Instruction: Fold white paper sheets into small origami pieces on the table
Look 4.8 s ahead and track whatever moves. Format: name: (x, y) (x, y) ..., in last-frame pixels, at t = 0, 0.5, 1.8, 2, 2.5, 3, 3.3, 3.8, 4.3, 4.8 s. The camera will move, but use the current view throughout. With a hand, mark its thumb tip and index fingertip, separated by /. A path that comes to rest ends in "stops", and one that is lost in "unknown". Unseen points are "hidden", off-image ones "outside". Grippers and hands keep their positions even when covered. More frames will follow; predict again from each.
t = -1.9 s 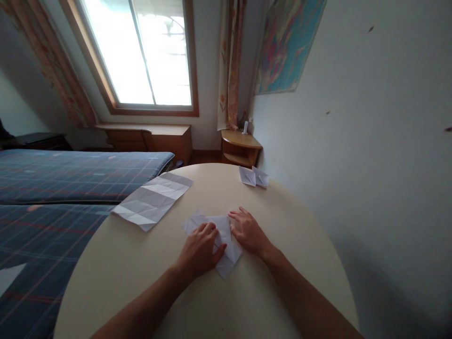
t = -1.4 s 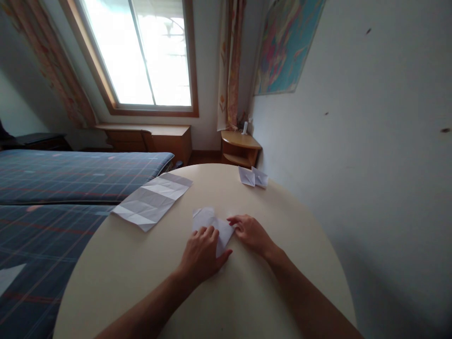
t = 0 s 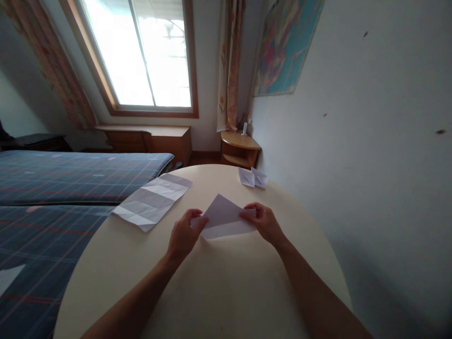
left hand: (206, 218)/(201, 214) (203, 219)/(200, 219) (201, 222)/(204, 220) (200, 222)/(203, 220) (202, 223)/(206, 222) (212, 232)/(210, 221) (211, 240)/(211, 220) (207, 231)/(208, 233) (204, 228)/(208, 228) (203, 229)/(206, 229)
right hand: (240, 214)/(243, 211) (240, 218)/(239, 217) (239, 227)/(239, 227) (232, 236)/(234, 228) (237, 234)/(234, 220) (238, 228)/(236, 216) (240, 227)/(237, 214) (244, 223)/(239, 219) (246, 223)/(244, 221) (245, 223)/(244, 224)

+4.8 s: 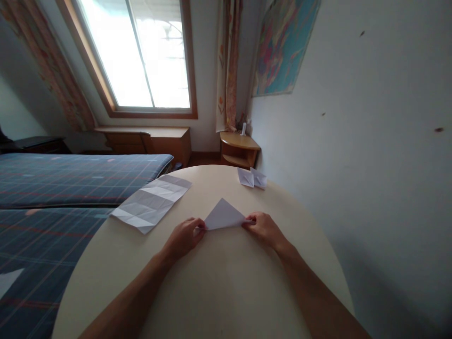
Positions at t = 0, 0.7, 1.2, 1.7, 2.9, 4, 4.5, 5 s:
folded white origami paper: (224, 216) (220, 212) (221, 223) (226, 230) (233, 263) (234, 262) (235, 261) (235, 258)
left hand: (203, 230)/(206, 230) (202, 222)/(202, 214) (199, 225)/(203, 227) (206, 235)/(213, 236) (211, 233)/(213, 222) (211, 233)/(212, 222) (212, 234)/(216, 234) (212, 234)/(214, 236)
right hand: (245, 224)/(244, 225) (243, 213)/(242, 215) (244, 221)/(241, 222) (243, 223)/(235, 221) (230, 256)/(217, 256) (222, 243)/(216, 219) (224, 242)/(219, 225) (235, 232)/(247, 234)

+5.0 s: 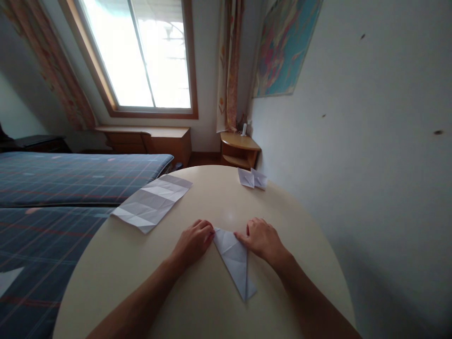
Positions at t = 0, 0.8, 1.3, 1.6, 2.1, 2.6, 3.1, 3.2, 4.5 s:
folded white origami paper: (235, 258) (232, 247) (218, 227) (218, 226) (217, 224) (219, 226) (218, 226) (219, 225) (223, 221)
left hand: (213, 234)/(214, 236) (222, 246)/(215, 236) (208, 231)/(199, 226) (211, 233)/(199, 226) (211, 232)/(200, 226) (211, 232)/(200, 224) (209, 231)/(202, 223) (208, 231)/(203, 224) (204, 227)/(207, 220)
right hand: (235, 232)/(247, 235) (235, 225)/(239, 228) (236, 227)/(232, 227) (227, 245)/(227, 227) (227, 245)/(224, 221) (230, 239)/(228, 224) (232, 241)/(225, 227) (238, 236)/(227, 225) (236, 233)/(236, 221)

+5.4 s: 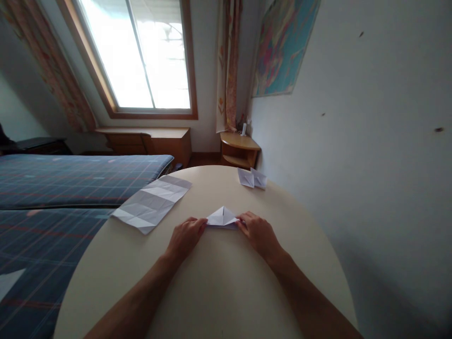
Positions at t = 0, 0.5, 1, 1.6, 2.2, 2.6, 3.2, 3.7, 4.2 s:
folded white origami paper: (223, 218) (223, 219) (219, 213) (222, 213) (226, 218) (228, 235) (223, 234) stops
left hand: (204, 224)/(207, 223) (201, 223)/(204, 221) (208, 220)/(208, 217) (217, 223)/(216, 219) (217, 228)/(216, 219) (213, 237)/(215, 227) (211, 238)/(213, 235) (211, 241)/(221, 240) (214, 242)/(221, 245)
right hand: (238, 222)/(236, 221) (243, 221)/(234, 217) (235, 222)/(229, 214) (218, 233)/(216, 224) (236, 216)/(242, 198) (235, 221)/(233, 218) (218, 241)/(215, 225) (224, 233)/(215, 224) (223, 237)/(219, 222)

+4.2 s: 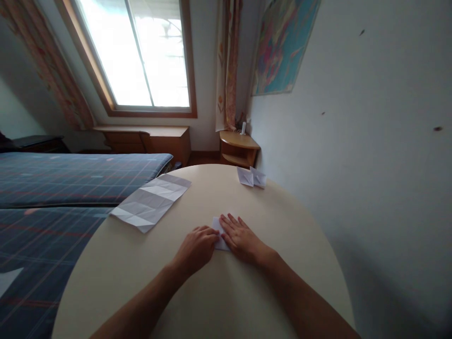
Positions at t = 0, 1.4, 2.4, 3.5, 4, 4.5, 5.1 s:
left hand: (213, 241)/(220, 244) (216, 241)/(219, 235) (218, 244)/(225, 232) (212, 233)/(213, 221) (201, 223)/(196, 210) (215, 234)/(220, 220) (206, 241)/(219, 236)
right hand: (222, 235)/(218, 221) (226, 232)/(226, 216) (223, 246)/(231, 223) (220, 244)/(232, 220) (223, 239)/(232, 218) (221, 241)/(228, 219) (219, 254)/(225, 220)

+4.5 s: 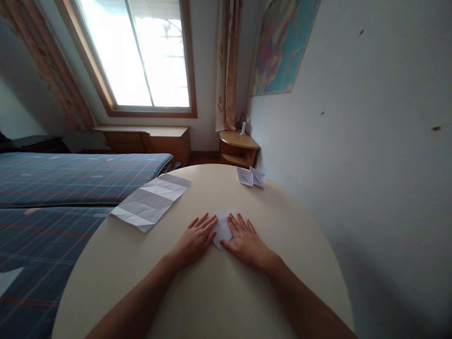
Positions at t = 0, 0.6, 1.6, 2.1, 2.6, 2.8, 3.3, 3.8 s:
left hand: (214, 234)/(220, 220) (205, 240)/(219, 236) (212, 234)/(219, 233) (210, 229)/(214, 227) (207, 229)/(214, 219) (207, 230)/(215, 219) (210, 236)/(214, 221) (213, 242)/(221, 227)
right hand: (220, 240)/(227, 218) (218, 253)/(224, 220) (222, 234)/(215, 232) (230, 225)/(225, 227) (231, 224)/(224, 217) (228, 228)/(223, 216) (211, 246)/(214, 221) (213, 245)/(216, 220)

